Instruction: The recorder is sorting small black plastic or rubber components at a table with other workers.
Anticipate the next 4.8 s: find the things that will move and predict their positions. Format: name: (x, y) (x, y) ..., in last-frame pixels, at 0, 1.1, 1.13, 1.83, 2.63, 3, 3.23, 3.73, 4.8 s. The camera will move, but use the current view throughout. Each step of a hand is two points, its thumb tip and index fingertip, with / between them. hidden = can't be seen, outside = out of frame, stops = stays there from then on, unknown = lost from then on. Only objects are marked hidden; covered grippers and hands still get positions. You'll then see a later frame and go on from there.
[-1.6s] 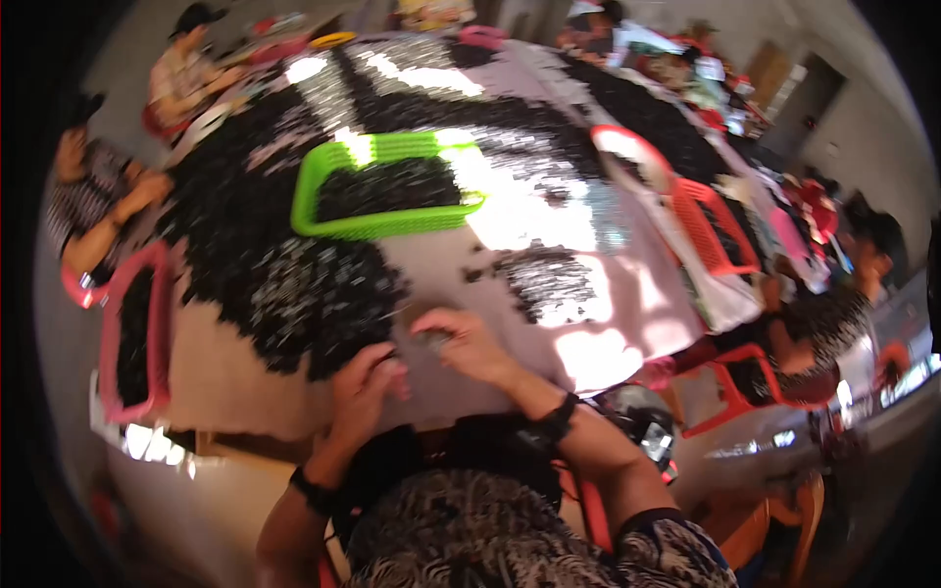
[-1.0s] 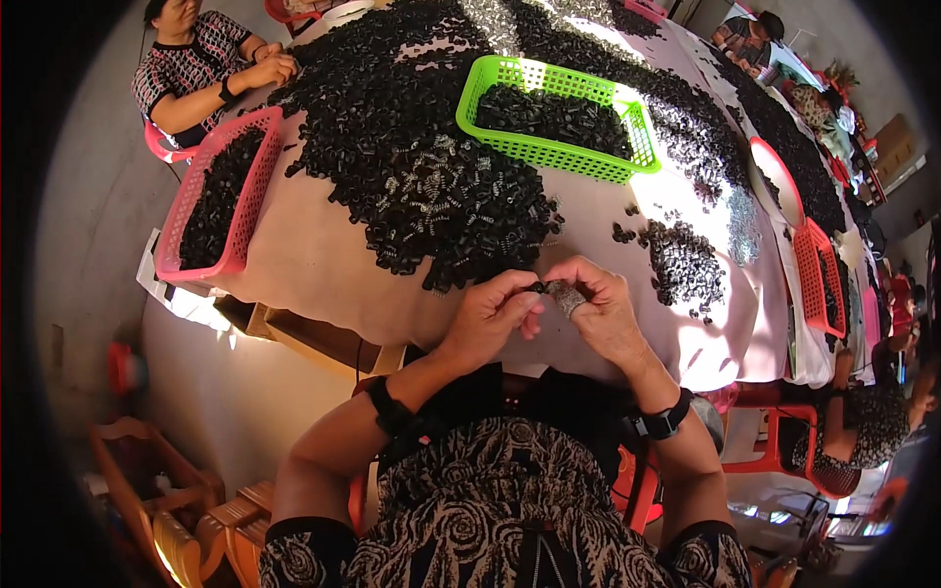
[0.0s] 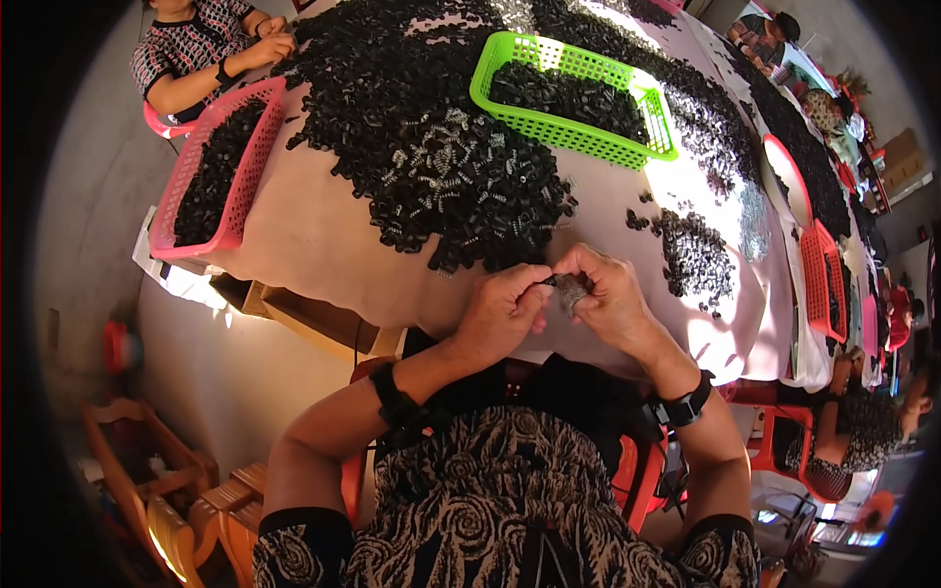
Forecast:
small black plastic clip: (551, 279) (566, 309) (567, 310) hidden hidden hidden hidden hidden hidden
left hand: (545, 291)/(556, 277) (562, 322)/(572, 309) (561, 322)/(573, 306) (557, 313)/(567, 297) stops
right hand: (581, 296)/(565, 274) (569, 311)/(563, 319) (569, 311)/(564, 320) (631, 147)/(624, 165) (569, 216)/(558, 198) (627, 226)/(616, 205) (639, 209)/(632, 198) (630, 237)/(610, 222) (597, 222)/(583, 204)

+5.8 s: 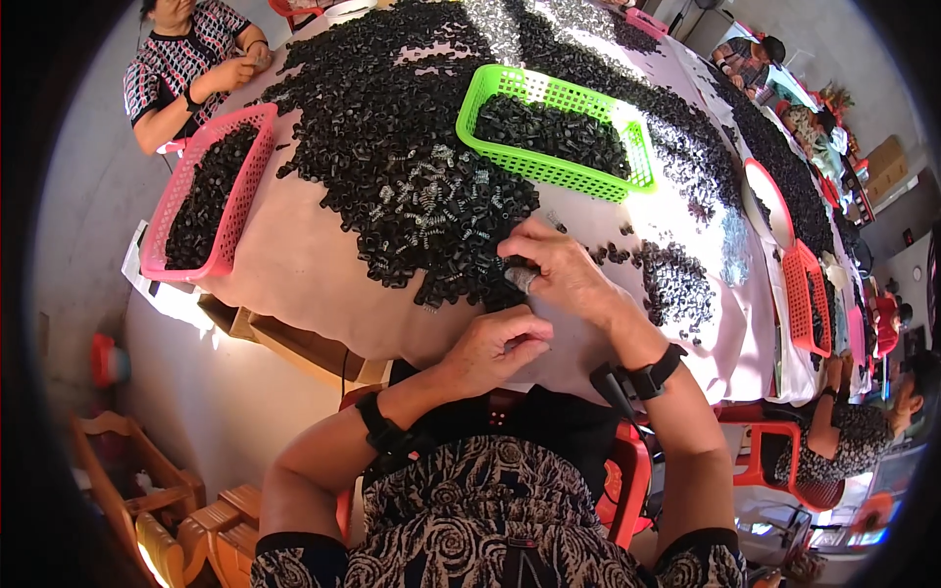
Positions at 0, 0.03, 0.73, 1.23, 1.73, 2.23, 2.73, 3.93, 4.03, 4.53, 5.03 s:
small black plastic clip: hidden hidden hidden hidden (545, 299) (535, 322) (534, 316) (536, 310) stops
left hand: (543, 347)/(547, 333) (543, 347)/(547, 334) (543, 348)/(547, 335) (542, 348)/(547, 336) (528, 317)/(533, 284) (534, 331)/(541, 314) (531, 328)/(539, 313) (535, 320)/(539, 308) stops
right hand: (524, 274)/(509, 256) (528, 272)/(512, 255) (606, 238)/(598, 224) (593, 247)/(576, 224) (556, 305)/(546, 287) (547, 321)/(538, 298) (614, 278)/(607, 271) (558, 311)/(550, 295) (552, 311)/(548, 297) (561, 327)/(546, 302) (562, 328)/(547, 301)

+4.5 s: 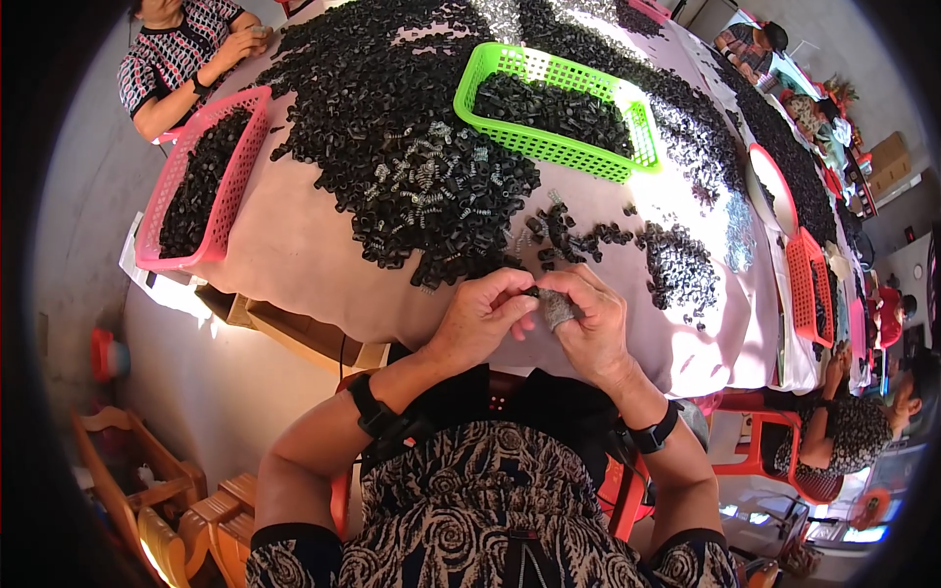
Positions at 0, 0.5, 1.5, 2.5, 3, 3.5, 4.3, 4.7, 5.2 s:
right hand: (563, 309)/(548, 283) (564, 310)/(549, 282) (575, 285)/(570, 270) (652, 232)/(647, 225) (605, 260)/(591, 239) (620, 248)/(611, 233) (612, 243)/(604, 231) (604, 260)/(590, 238) (599, 251)/(598, 243)

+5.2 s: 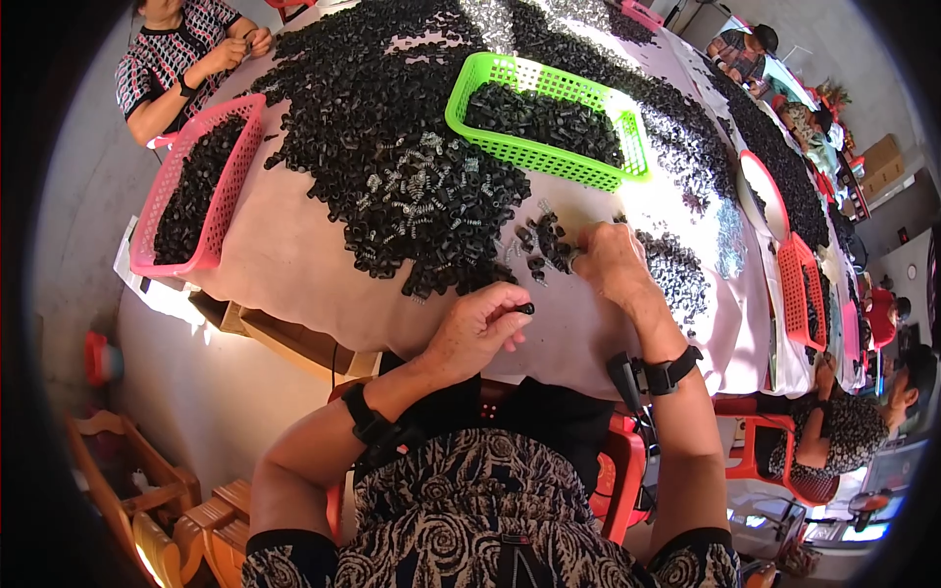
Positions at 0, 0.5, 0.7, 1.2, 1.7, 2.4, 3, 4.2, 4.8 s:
right hand: (589, 260)/(587, 252) (615, 280)/(606, 263) (623, 275)/(605, 256) (610, 278)/(602, 261) (550, 295)/(545, 290) (555, 315)/(544, 301) (559, 317)/(544, 303) (542, 318)/(541, 308) (556, 321)/(546, 316)

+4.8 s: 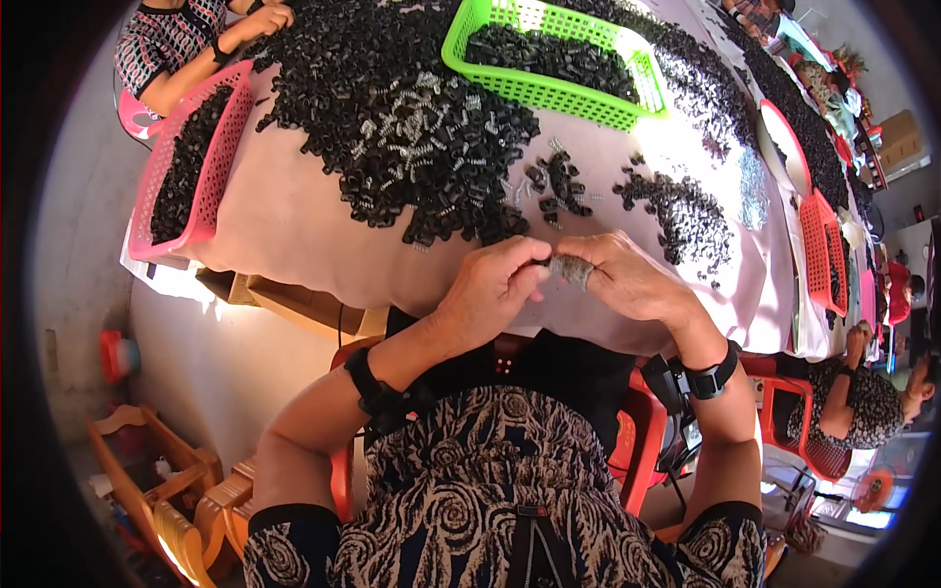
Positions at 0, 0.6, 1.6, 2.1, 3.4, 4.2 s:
small black plastic clip: (544, 262) (554, 282) (544, 264) hidden hidden hidden
left hand: (537, 272)/(545, 259) (543, 290)/(557, 276) (542, 277)/(553, 257) (551, 309)/(574, 261) (529, 263)/(539, 250) (531, 260)/(545, 259)
right hand: (571, 267)/(560, 262) (553, 300)/(581, 308) (555, 247)/(558, 295) (546, 269)/(546, 303) (598, 200)/(576, 180) (587, 241)/(576, 215)

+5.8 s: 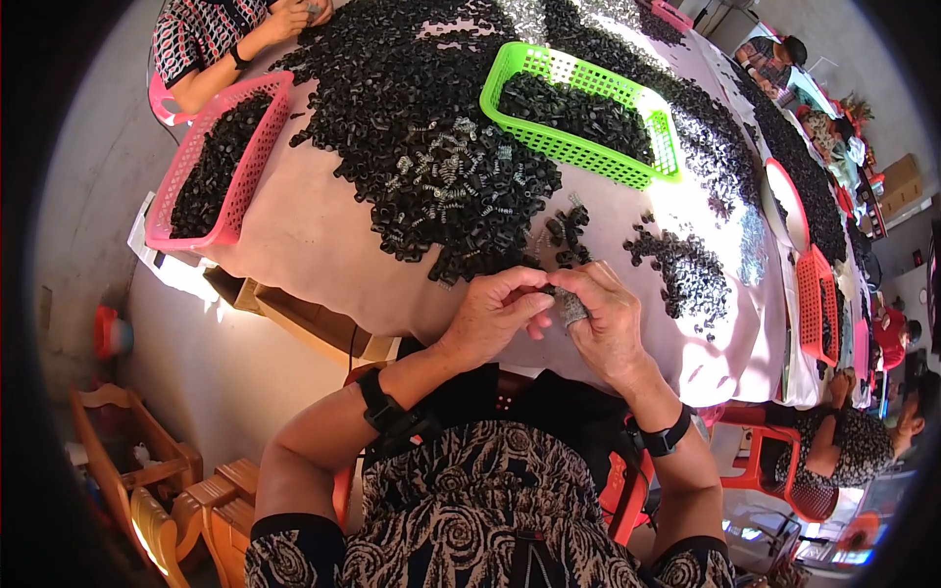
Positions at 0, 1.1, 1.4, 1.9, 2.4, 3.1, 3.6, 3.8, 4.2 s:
small black plastic clip: (548, 290) (548, 290) (548, 292) (549, 294) (552, 291) (545, 296) (545, 300) (548, 304) (549, 317)
left hand: (545, 300)/(555, 289) (546, 300)/(554, 287) (546, 301)/(555, 290) (546, 303)/(554, 292) (548, 302)/(555, 292) (543, 308)/(551, 294) (545, 307)/(550, 295) (547, 315)/(555, 302) (550, 330)/(563, 315)
right hand: (575, 310)/(556, 280) (615, 274)/(611, 259) (614, 280)/(602, 259) (614, 275)/(602, 262) (573, 296)/(563, 281) (575, 311)/(566, 289) (575, 310)/(563, 292) (565, 308)/(561, 298) (562, 315)/(546, 339)

